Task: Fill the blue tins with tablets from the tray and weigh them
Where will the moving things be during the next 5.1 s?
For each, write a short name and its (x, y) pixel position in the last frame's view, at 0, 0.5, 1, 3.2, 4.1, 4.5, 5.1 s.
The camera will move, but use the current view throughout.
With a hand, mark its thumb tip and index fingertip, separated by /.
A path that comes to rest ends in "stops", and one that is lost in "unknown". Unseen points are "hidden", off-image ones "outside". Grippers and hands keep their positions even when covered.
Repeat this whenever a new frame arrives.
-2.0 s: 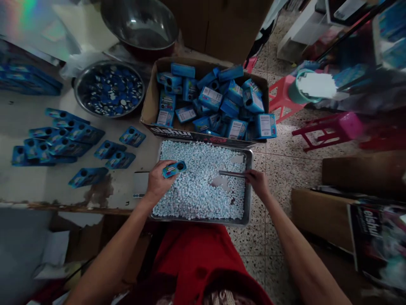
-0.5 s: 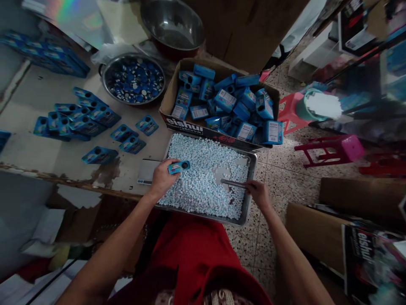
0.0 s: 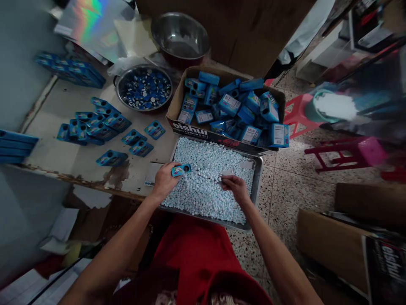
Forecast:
long metal scoop: (209, 177) (213, 166) (225, 167) hidden (229, 163) (223, 162) (244, 174)
blue tin: (181, 169) (192, 168) (191, 166) (119, 168) stops
blue tin: (218, 125) (218, 125) (218, 125) (218, 125) (197, 151) (195, 162) (193, 161)
left hand: (178, 175)/(181, 166) (188, 171)/(194, 164) (193, 171)/(194, 163) (157, 142)/(153, 138) (195, 158)/(188, 148) (195, 166)/(190, 158) (189, 165)/(186, 157)
right hand: (223, 178)/(223, 178) (229, 166)/(226, 165) (243, 170)/(240, 168) (220, 159)/(219, 158) (248, 168)/(244, 168) (237, 161)/(235, 161) (257, 177)/(255, 177)

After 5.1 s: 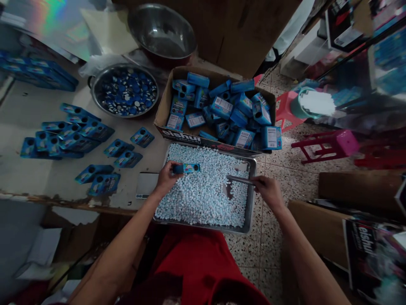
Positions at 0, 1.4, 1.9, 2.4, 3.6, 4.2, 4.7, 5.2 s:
long metal scoop: (240, 180) (207, 172) (234, 175) (208, 176) hidden (202, 181) (216, 183) (209, 185)
blue tin: (187, 169) (188, 170) (184, 166) (174, 171) (177, 180) (179, 178) (156, 181) hidden
left hand: (184, 175)/(179, 166) (188, 175)/(188, 168) (190, 175)/(182, 165) (178, 178)/(172, 168) (181, 188)/(172, 177) (182, 187)/(177, 178) (157, 189)/(146, 183) unknown
right hand: (254, 183)/(251, 182) (225, 169)/(220, 169) (248, 178)/(246, 176) (219, 176)/(218, 175) unknown

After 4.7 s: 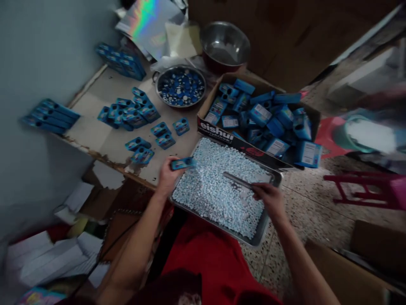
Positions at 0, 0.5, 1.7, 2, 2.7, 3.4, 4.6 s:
long metal scoop: (239, 180) (229, 182) (229, 182) (224, 177) (214, 167) (247, 189) (246, 201)
blue tin: (183, 164) hidden (156, 153) stops
right hand: (251, 186)/(249, 186) (225, 160)/(224, 152) (232, 168)/(234, 166) (206, 154)/(206, 150) (215, 167)/(216, 167) (254, 189)/(252, 186) (253, 205)/(249, 205)

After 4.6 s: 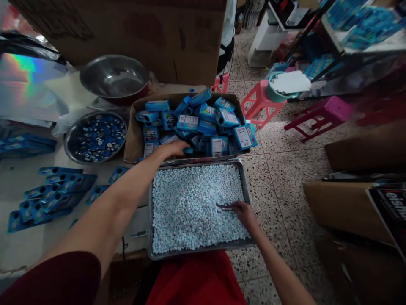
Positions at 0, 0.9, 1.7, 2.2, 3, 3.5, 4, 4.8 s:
long metal scoop: (226, 206) (199, 188) (236, 195) (216, 195) (176, 194) (228, 196) (197, 199) (170, 205)
blue tin: (187, 151) (176, 194) (167, 189) (164, 194) (168, 195) (162, 200) (163, 203) (168, 198)
left hand: (183, 154)/(188, 149) (173, 200)/(179, 189) (169, 195)/(167, 185) (161, 204)/(162, 193) (165, 203)/(167, 193) (162, 209)/(160, 199) (159, 215)/(160, 203) (165, 209)/(164, 200)
right hand: (233, 208)/(231, 209) (211, 185)/(211, 185) (242, 193)/(243, 194) unknown

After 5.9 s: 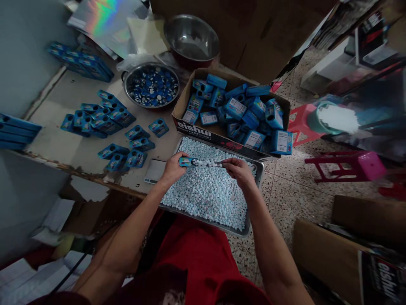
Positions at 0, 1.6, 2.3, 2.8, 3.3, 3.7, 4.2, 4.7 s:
long metal scoop: (210, 164) (218, 176) (218, 166) (209, 162) (224, 174) (215, 170) (210, 166) (228, 188)
blue tin: (187, 161) (164, 142) stops
blue tin: (209, 119) hidden (191, 162) (192, 168) (190, 163) (189, 164) (192, 169) (186, 166)
right hand: (223, 163)/(222, 164) (229, 179)/(227, 179) (231, 168)/(232, 170) (221, 164)/(215, 164) (226, 173)/(225, 177) (229, 172)/(227, 173) (221, 164)/(215, 164) (231, 188)/(231, 190)

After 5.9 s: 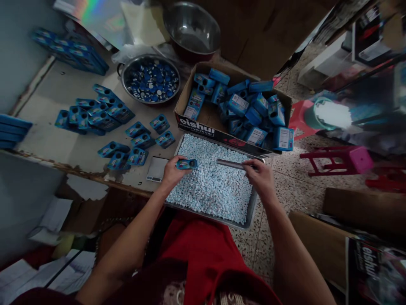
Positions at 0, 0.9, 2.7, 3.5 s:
long metal scoop: (231, 164) (207, 165) (228, 177) (219, 159)
blue tin: (187, 164) (191, 166) hidden (117, 132)
blue tin: (238, 104) (238, 104) (218, 106) (201, 163)
left hand: (192, 170)/(187, 161) (192, 172)/(190, 164) (217, 116)/(214, 113) (202, 168)/(208, 157)
right hand: (246, 168)/(243, 166) (219, 166)/(213, 165) (243, 177)/(239, 179) (228, 157)/(224, 157)

